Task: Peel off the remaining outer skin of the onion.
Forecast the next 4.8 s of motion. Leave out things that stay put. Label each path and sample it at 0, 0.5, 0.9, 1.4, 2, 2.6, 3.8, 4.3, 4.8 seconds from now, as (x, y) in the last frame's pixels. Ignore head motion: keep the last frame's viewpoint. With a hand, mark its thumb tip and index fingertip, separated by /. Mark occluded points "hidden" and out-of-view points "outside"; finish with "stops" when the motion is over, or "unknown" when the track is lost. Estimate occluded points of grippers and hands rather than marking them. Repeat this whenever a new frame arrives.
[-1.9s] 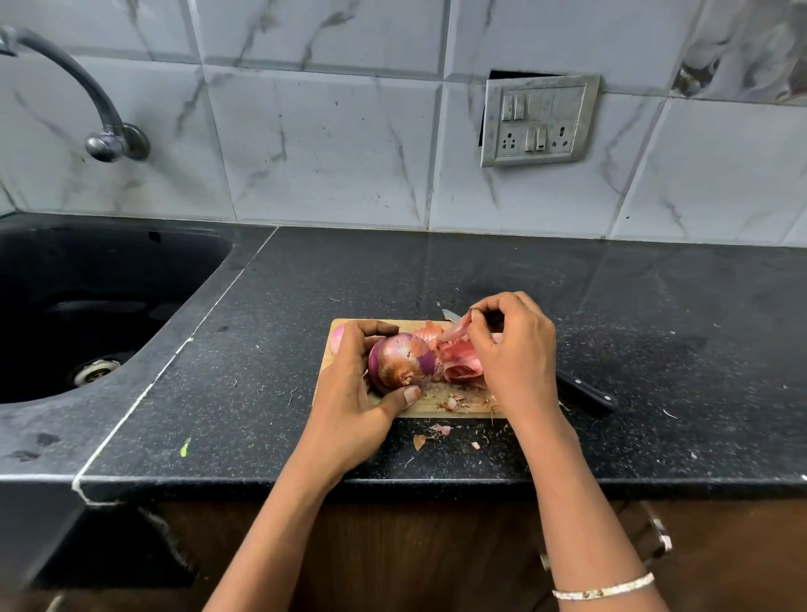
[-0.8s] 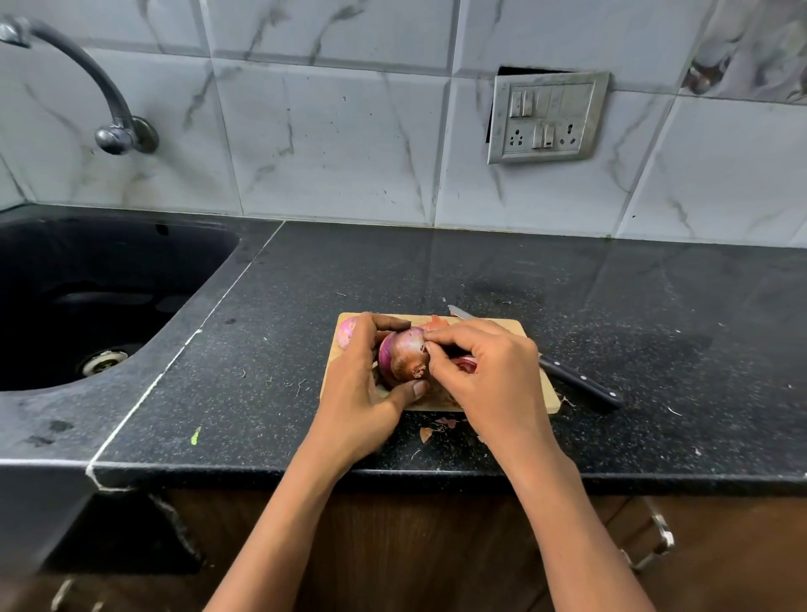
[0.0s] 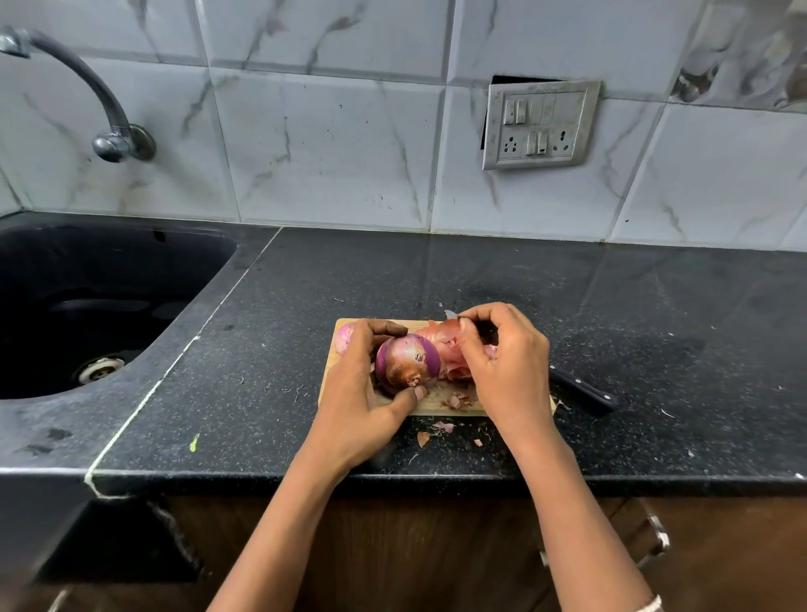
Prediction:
large red onion: (407, 361) (409, 359) (405, 345) (426, 353) (409, 356) (410, 356) (408, 357) (412, 361) (405, 348)
left hand: (423, 389)/(404, 333) (435, 378)/(403, 327) (412, 360)/(400, 319) (421, 370)/(412, 327) (436, 383)/(409, 333) (428, 380)/(407, 331) (432, 379)/(408, 330) (426, 395)/(407, 337) (416, 373)/(396, 323)
right hand: (468, 322)/(466, 318) (469, 341)/(460, 316) (422, 358)/(425, 320) (455, 338)/(446, 321) (438, 348)/(434, 328) (451, 345)/(437, 327) (448, 348)/(449, 339) (459, 330)/(457, 328) (484, 334)/(481, 334)

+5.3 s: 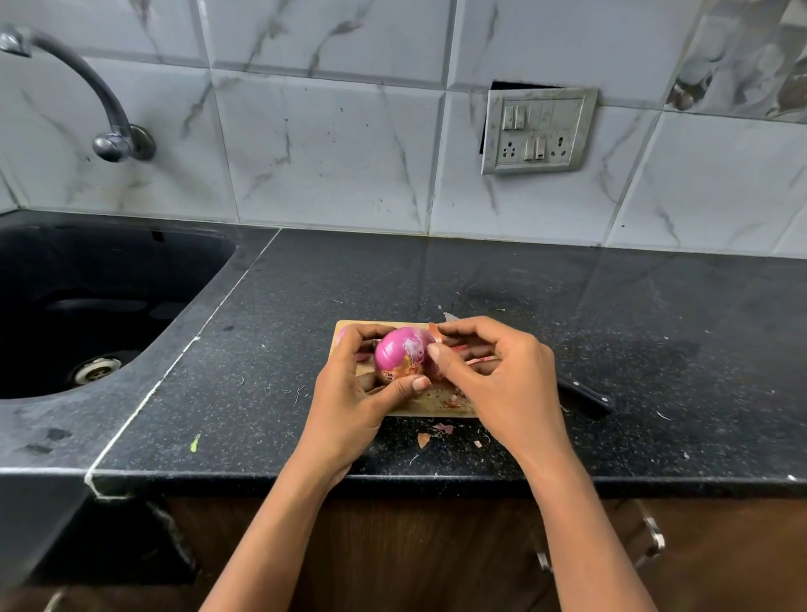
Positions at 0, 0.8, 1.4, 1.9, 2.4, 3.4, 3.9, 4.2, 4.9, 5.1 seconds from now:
left hand: (428, 380)/(399, 335) (434, 382)/(403, 337) (434, 379)/(402, 337) (434, 380)/(399, 336) (435, 377)/(400, 335) (405, 360)/(413, 341) (397, 347)/(408, 345) (395, 342)/(404, 354) (404, 319)/(406, 367) (404, 318)/(411, 350)
right hand: (436, 347)/(442, 329) (437, 348)/(431, 338) (434, 363)/(428, 336) (428, 361)/(428, 337) (442, 360)/(436, 339) (424, 368)/(430, 330) (427, 374)/(435, 334) (423, 374)/(432, 329) (434, 366)/(430, 333) (422, 365)/(430, 330)

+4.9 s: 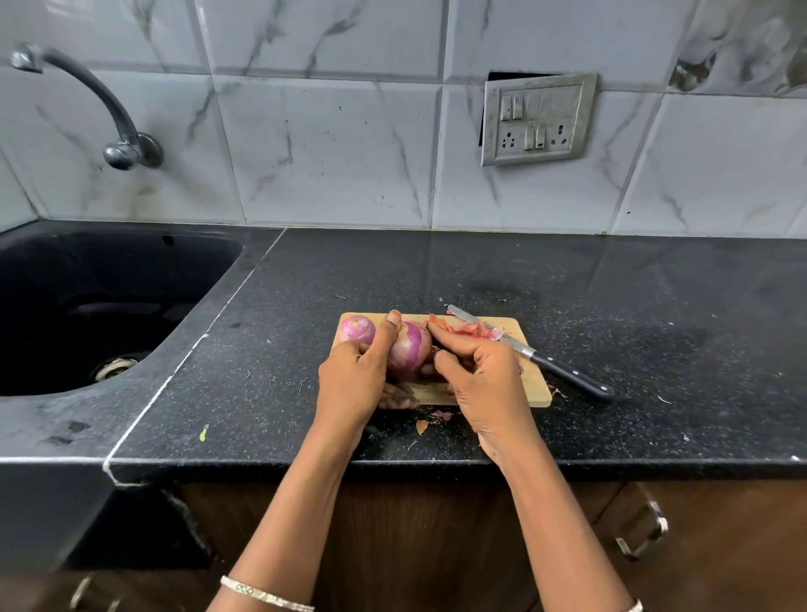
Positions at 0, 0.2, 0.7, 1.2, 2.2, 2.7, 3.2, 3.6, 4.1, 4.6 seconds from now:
left hand: (400, 310)/(404, 357) (400, 309)/(409, 341) (407, 310)/(402, 346) (406, 309)/(410, 351) (400, 303)/(417, 362) (398, 303)/(413, 357) (397, 303)/(416, 363) stops
right hand: (432, 355)/(427, 323) (419, 354)/(427, 321) (432, 354)/(432, 320) (420, 358)/(437, 317) (428, 348)/(430, 325) (427, 343)/(430, 320) (431, 342)/(431, 321) (427, 347)/(428, 337) (434, 351)/(433, 346) (444, 345)/(450, 322)

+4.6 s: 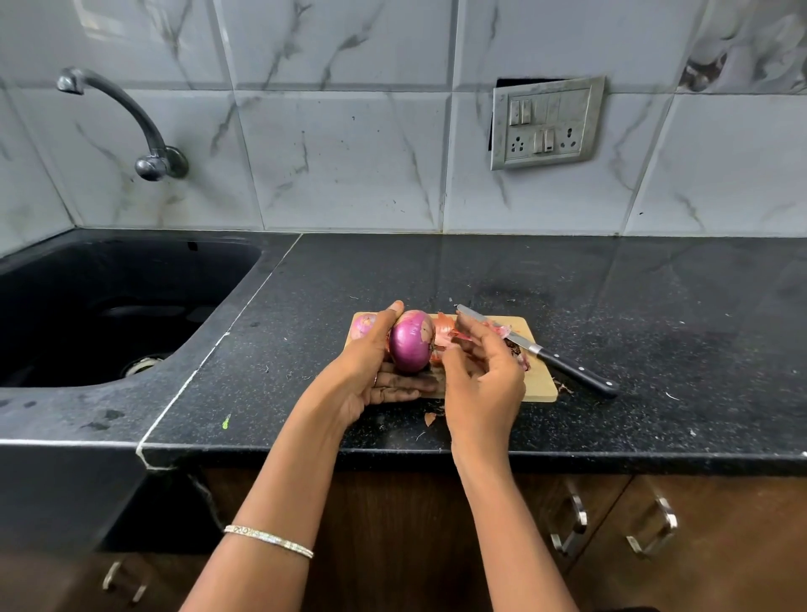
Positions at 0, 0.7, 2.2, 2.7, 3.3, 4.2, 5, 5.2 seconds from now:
left hand: (405, 303)/(426, 359) (407, 305)/(425, 357) (413, 305)/(429, 352) (415, 305)/(430, 349) (415, 305)/(426, 344) (412, 305)/(426, 342) (412, 314)/(423, 353) (412, 322)/(422, 348)
right hand: (451, 340)/(456, 319) (434, 341)/(438, 321) (440, 337)/(440, 328) (439, 335)/(436, 332) (444, 339)/(441, 335) (433, 349)/(443, 348) (459, 328)/(451, 328) (463, 324)/(459, 324)

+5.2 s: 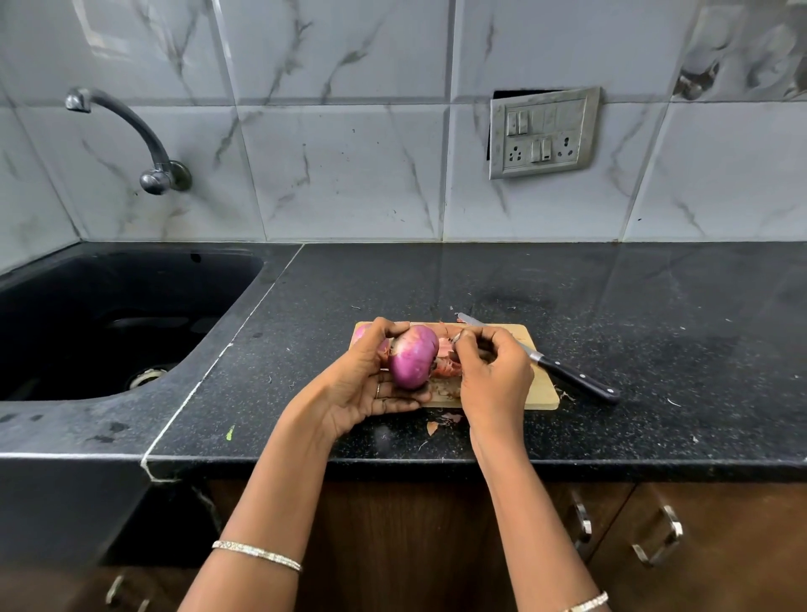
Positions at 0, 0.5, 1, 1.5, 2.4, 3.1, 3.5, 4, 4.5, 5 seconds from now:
large red onion: (414, 356) (418, 364) (421, 366) (429, 370) (427, 368) (415, 359) stops
left hand: (413, 332)/(423, 357) (415, 363)/(422, 355) (429, 383)/(421, 351) (436, 389)/(424, 354) (428, 391)/(413, 342) (420, 383)/(406, 335) (436, 387)/(409, 334) (432, 386)/(405, 335) stops
right hand: (464, 333)/(459, 333) (467, 331)/(464, 333) (465, 331)/(475, 309) (449, 340)/(447, 337) (483, 332)/(489, 317) (440, 349)/(439, 340) (443, 351)/(445, 340) (447, 356)/(445, 343) stops

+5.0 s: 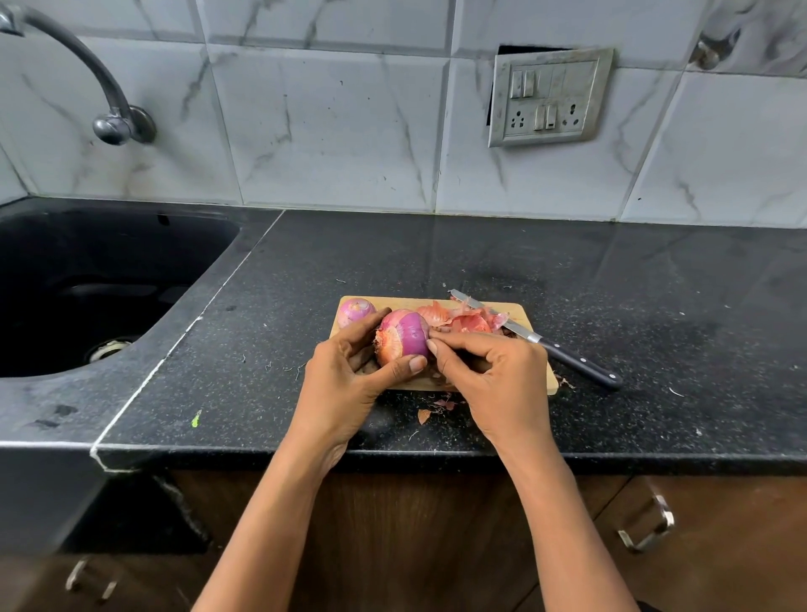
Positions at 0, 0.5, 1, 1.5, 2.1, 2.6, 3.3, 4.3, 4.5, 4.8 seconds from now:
left hand: (419, 370)/(392, 315) (421, 367)/(391, 315) (420, 367)/(387, 316) (429, 364)/(391, 311) (419, 372)/(390, 319) (420, 370)/(390, 318) (422, 372)/(392, 315) (418, 362)/(387, 306) (430, 370)/(395, 306) (415, 386)/(413, 313)
right hand: (436, 343)/(435, 325) (435, 340)/(439, 340) (433, 340)/(435, 319) (441, 338)/(446, 337) (434, 340)/(435, 326) (439, 339)/(437, 322) (438, 338)/(437, 335) (478, 328)/(461, 305) (469, 304)/(460, 299) (426, 344)/(427, 314)

